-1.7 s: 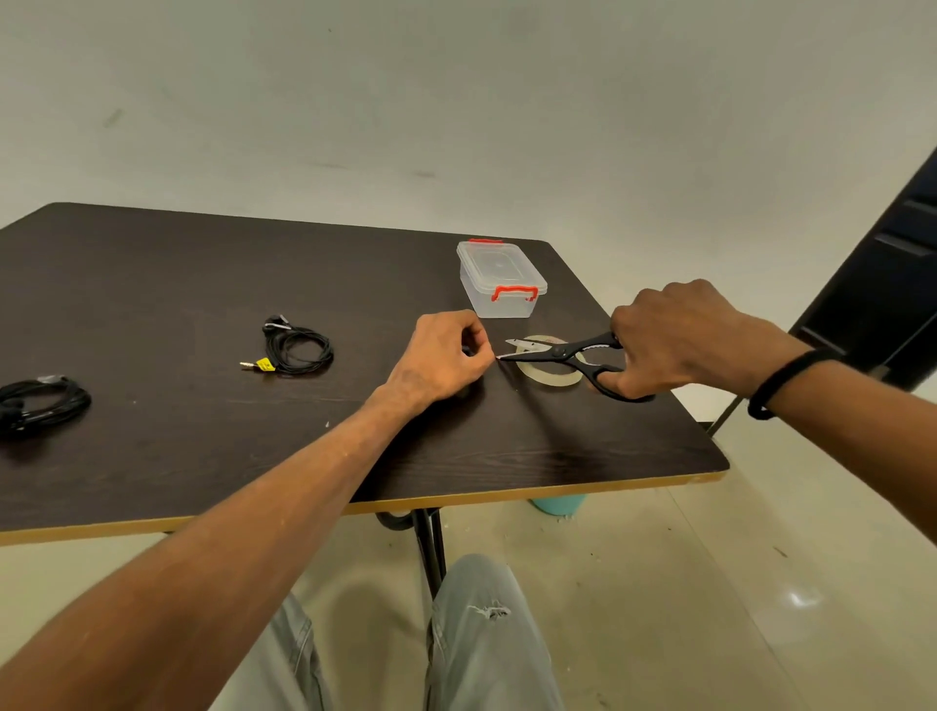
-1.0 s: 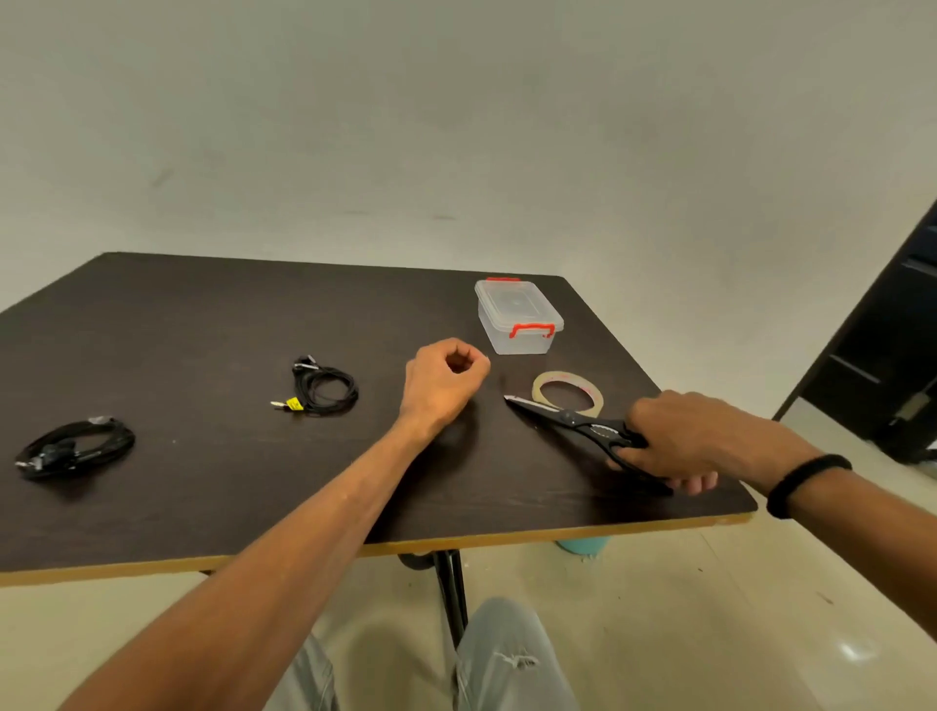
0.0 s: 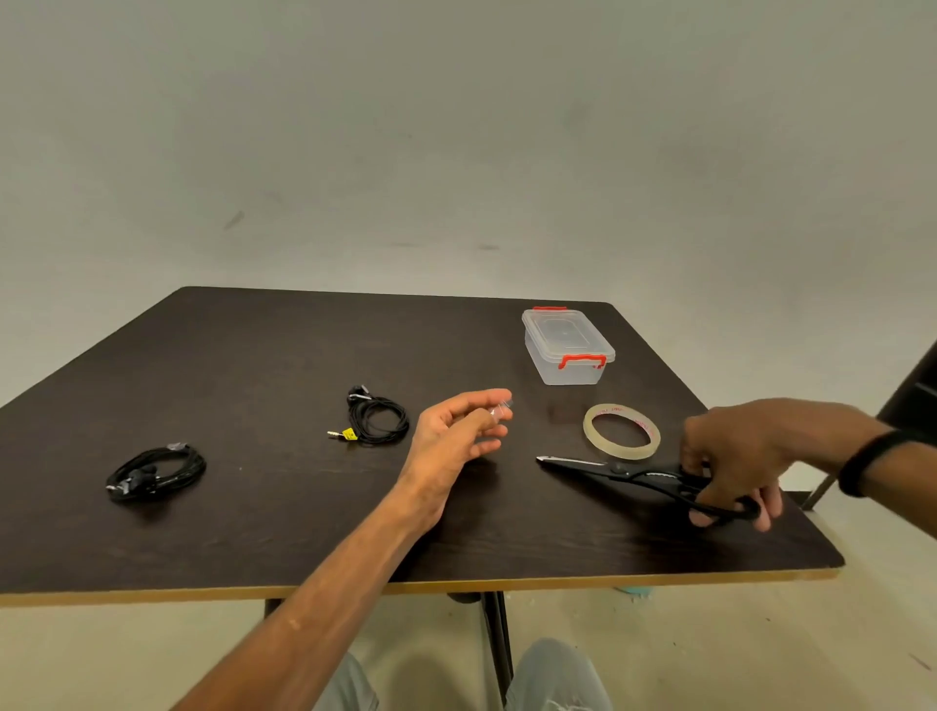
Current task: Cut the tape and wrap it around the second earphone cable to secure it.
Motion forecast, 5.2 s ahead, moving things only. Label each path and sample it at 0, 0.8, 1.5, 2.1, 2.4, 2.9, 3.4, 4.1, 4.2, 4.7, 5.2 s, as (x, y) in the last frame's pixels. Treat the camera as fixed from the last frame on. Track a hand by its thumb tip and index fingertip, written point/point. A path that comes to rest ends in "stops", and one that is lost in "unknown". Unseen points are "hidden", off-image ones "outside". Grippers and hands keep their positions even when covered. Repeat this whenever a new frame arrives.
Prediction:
black scissors: (644, 478) (683, 477) stops
small piece of clear tape: (499, 412) (527, 422) (458, 406) (412, 357) (421, 379) (424, 379) (415, 338) (433, 335) (435, 333) (468, 340) (491, 343)
coiled black earphones with yellow tag: (375, 418) (375, 418) (375, 418) (375, 418) (375, 418) (381, 407) (400, 380) (430, 374) (433, 374) (466, 381) (490, 385)
left hand: (500, 414)/(511, 396) (525, 424)/(540, 403) (445, 414)/(447, 399) (368, 376)/(370, 369) (390, 408)/(405, 387) (377, 385)/(381, 383) (396, 360)/(402, 357) (419, 346)/(428, 345) (423, 347)/(430, 345) (454, 352)/(461, 346) (489, 354)/(466, 328)
right hand: (694, 524)/(721, 513) (562, 431)/(562, 397) (470, 402)/(473, 378) (423, 357)/(423, 337) (425, 376)/(433, 356) (427, 377)/(435, 360) (420, 333)/(425, 309) (449, 378)/(440, 320) (462, 365)/(450, 309) (470, 355)/(486, 301) (506, 353)/(506, 323)

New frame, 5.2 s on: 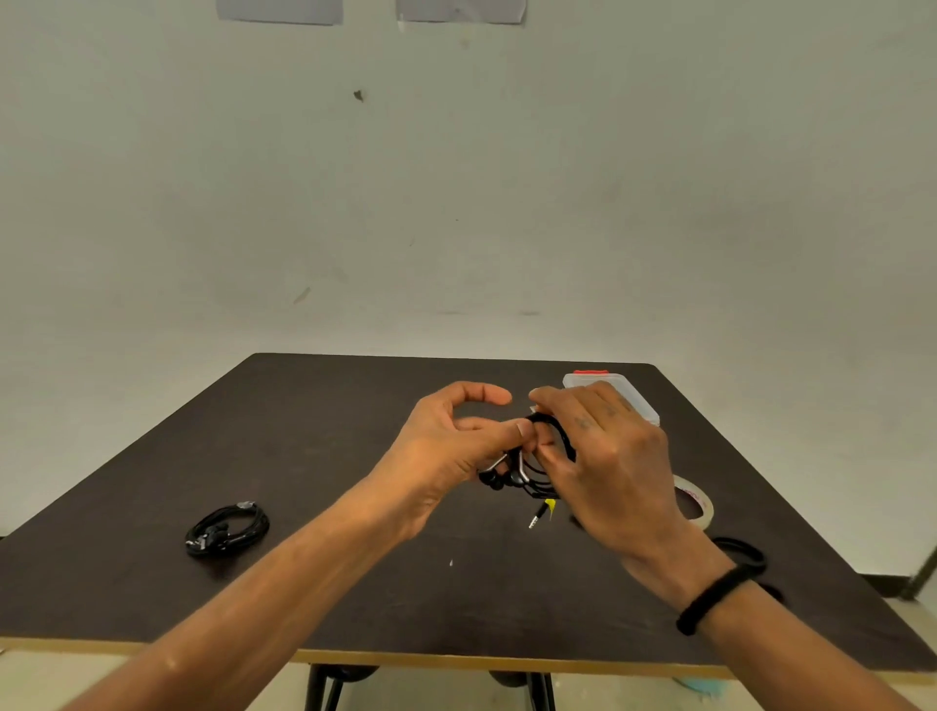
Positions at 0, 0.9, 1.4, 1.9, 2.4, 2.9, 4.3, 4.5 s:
coiled black earphones with yellow tag: (534, 456) (538, 465) (543, 466) (517, 466) (518, 465) (467, 478) (354, 559) (354, 559)
left hand: (533, 425)/(511, 400) (530, 435)/(504, 431) (528, 438)/(502, 434) (520, 430)/(491, 425) (508, 432)/(479, 428) (457, 448)/(439, 440) (345, 480)/(347, 470) (420, 444)/(424, 435)
right hand: (549, 422)/(548, 395) (533, 469)/(537, 408) (540, 445)/(542, 421) (549, 470)/(529, 421) (523, 434)/(523, 421) (485, 447)/(483, 435) (364, 487)/(376, 509) (411, 460)/(431, 488)

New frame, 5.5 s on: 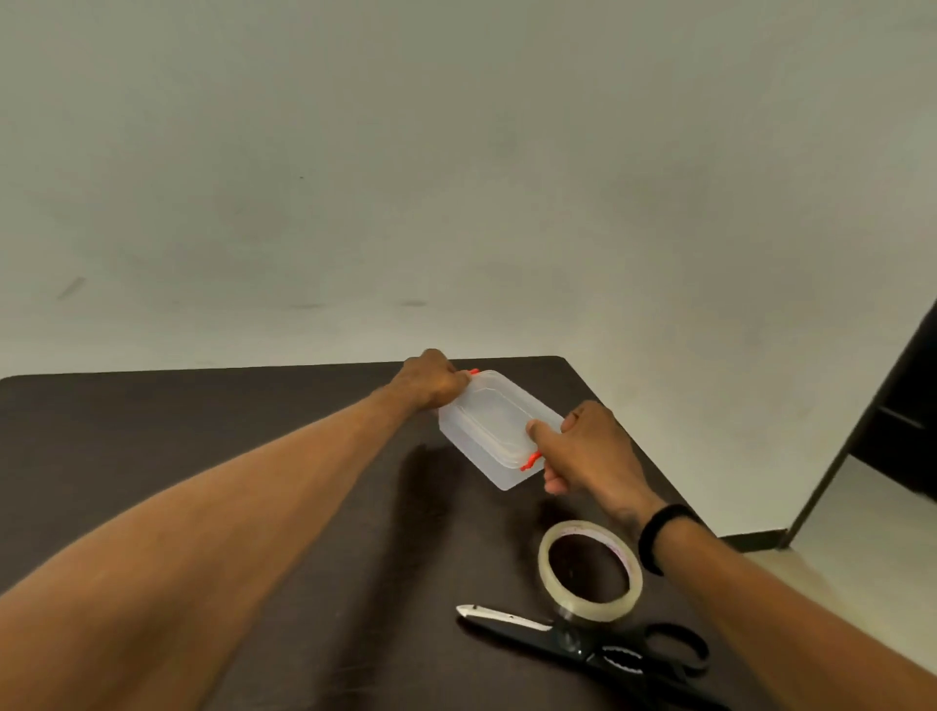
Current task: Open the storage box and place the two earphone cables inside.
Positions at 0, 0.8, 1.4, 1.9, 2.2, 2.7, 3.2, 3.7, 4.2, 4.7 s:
clear plastic box with red latches: (498, 437) (257, 609) (253, 625) (241, 638) stops
clear plastic lid: (502, 418) (274, 547) (279, 551) (277, 553) (281, 553) (147, 469) outside outside stops
left hand: (469, 375)/(456, 382) (150, 520)/(130, 585) (132, 541)/(136, 593) (144, 535)/(146, 583) (155, 539)/(158, 569) outside/(14, 498) outside outside outside outside
right hand: (529, 421)/(556, 427) (361, 522)/(372, 548) (373, 520)/(357, 548) (391, 526)/(382, 587) (377, 531)/(382, 575) (249, 470)/(239, 457) (18, 557)/(3, 561) outside outside/(37, 694) (64, 691)/outside

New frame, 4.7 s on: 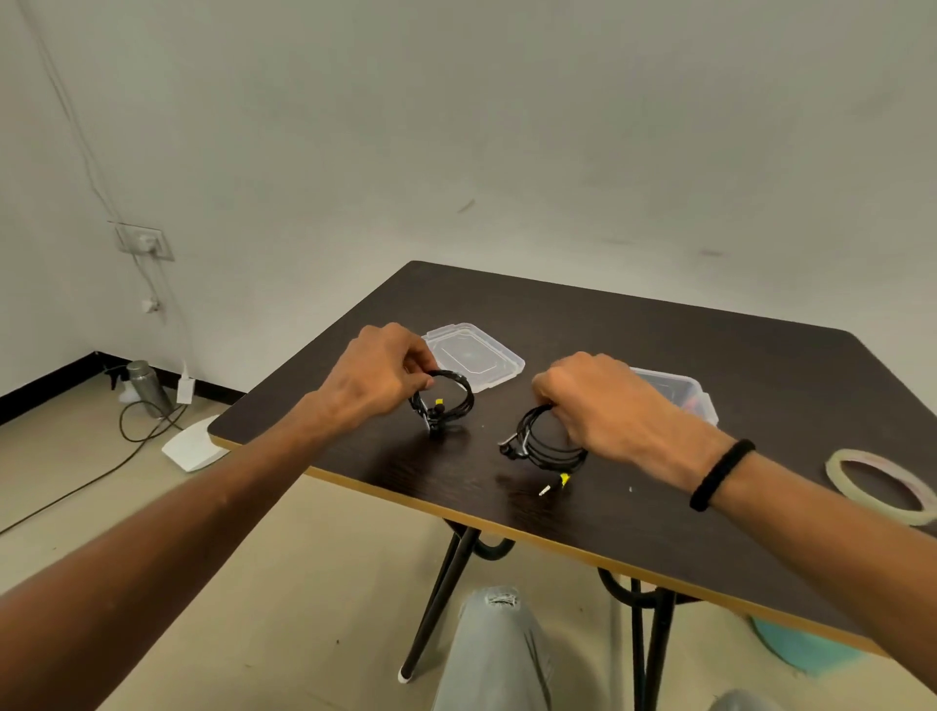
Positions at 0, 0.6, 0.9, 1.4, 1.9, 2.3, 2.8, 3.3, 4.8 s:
coiled black earphones with yellow tag: (549, 440) (699, 304) (712, 331) (687, 398) (667, 407) (694, 390) (654, 408) (662, 410) (662, 410)
coiled black earphones: (442, 399) (589, 299) (625, 331) (613, 402) (630, 407) stops
clear plastic lid: (473, 356) (473, 356) (473, 356) (473, 356) (473, 356) (473, 356) (473, 356) (473, 356) (656, 319)
left hand: (427, 381)/(432, 373) (563, 290)/(553, 282) (603, 333)/(588, 326) (619, 374)/(597, 352) (615, 388)/(602, 373) (616, 378)/(632, 382) (597, 378)/(620, 385) (440, 328)/(426, 329) (609, 313)/(598, 322)
right hand: (568, 404)/(560, 406) (721, 264)/(700, 260) (726, 300)/(712, 298) (667, 364)/(661, 373) (652, 394)/(647, 391) (695, 357)/(679, 365) (653, 391)/(635, 397) (634, 342)/(607, 355) (723, 315)/(732, 326)

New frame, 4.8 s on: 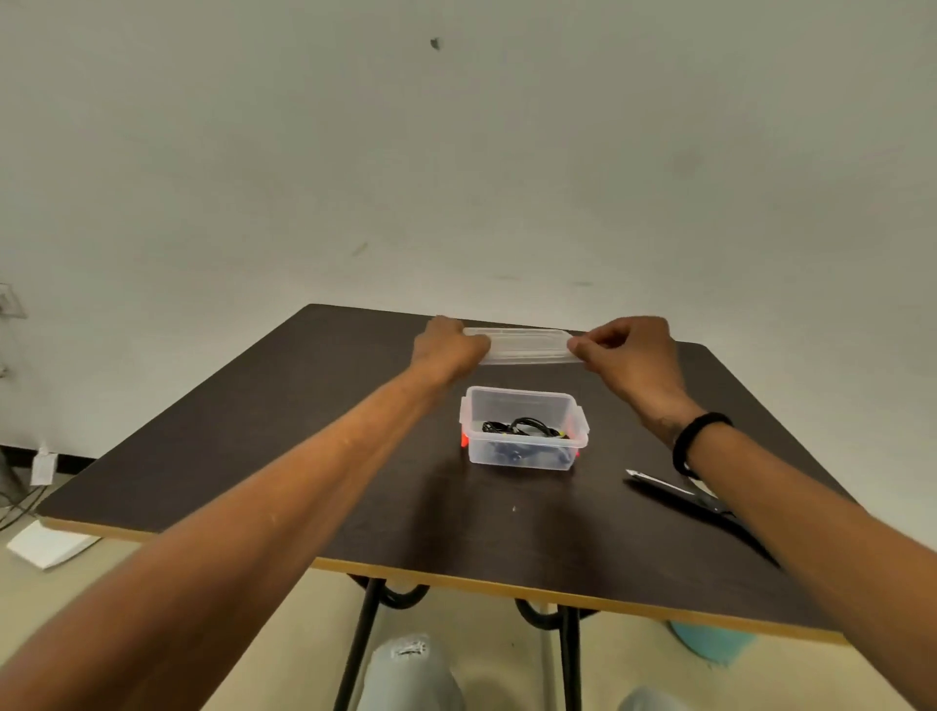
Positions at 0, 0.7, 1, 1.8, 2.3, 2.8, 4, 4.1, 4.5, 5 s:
black scissors: (706, 507) (706, 507) (706, 507) (706, 507) (706, 507) (706, 507) (797, 493) (800, 502) (851, 467) (850, 452)
clear plastic box with red latches: (523, 431) (523, 431) (523, 431) (532, 442) (532, 341) (511, 325) (530, 330) stops
clear plastic lid: (520, 346) (529, 407) (534, 413) (536, 412) (534, 314) (511, 306) (531, 315) stops
left hand: (480, 344)/(471, 352) (478, 395)/(471, 386) (486, 400)/(475, 382) (487, 407)/(470, 413) (505, 313)/(497, 316) (505, 327)/(477, 310) (653, 499)/(657, 485) (649, 498)/(654, 486) (711, 445)/(707, 404) (768, 493)/(720, 382)
right hand: (573, 338)/(582, 347) (571, 404)/(579, 412) (583, 410)/(589, 421) (578, 425)/(590, 428) (576, 332)/(576, 343) (532, 327)/(543, 321) (786, 570)/(767, 517) (786, 565)/(764, 509) (797, 518)/(789, 485) (782, 464)/(804, 468)

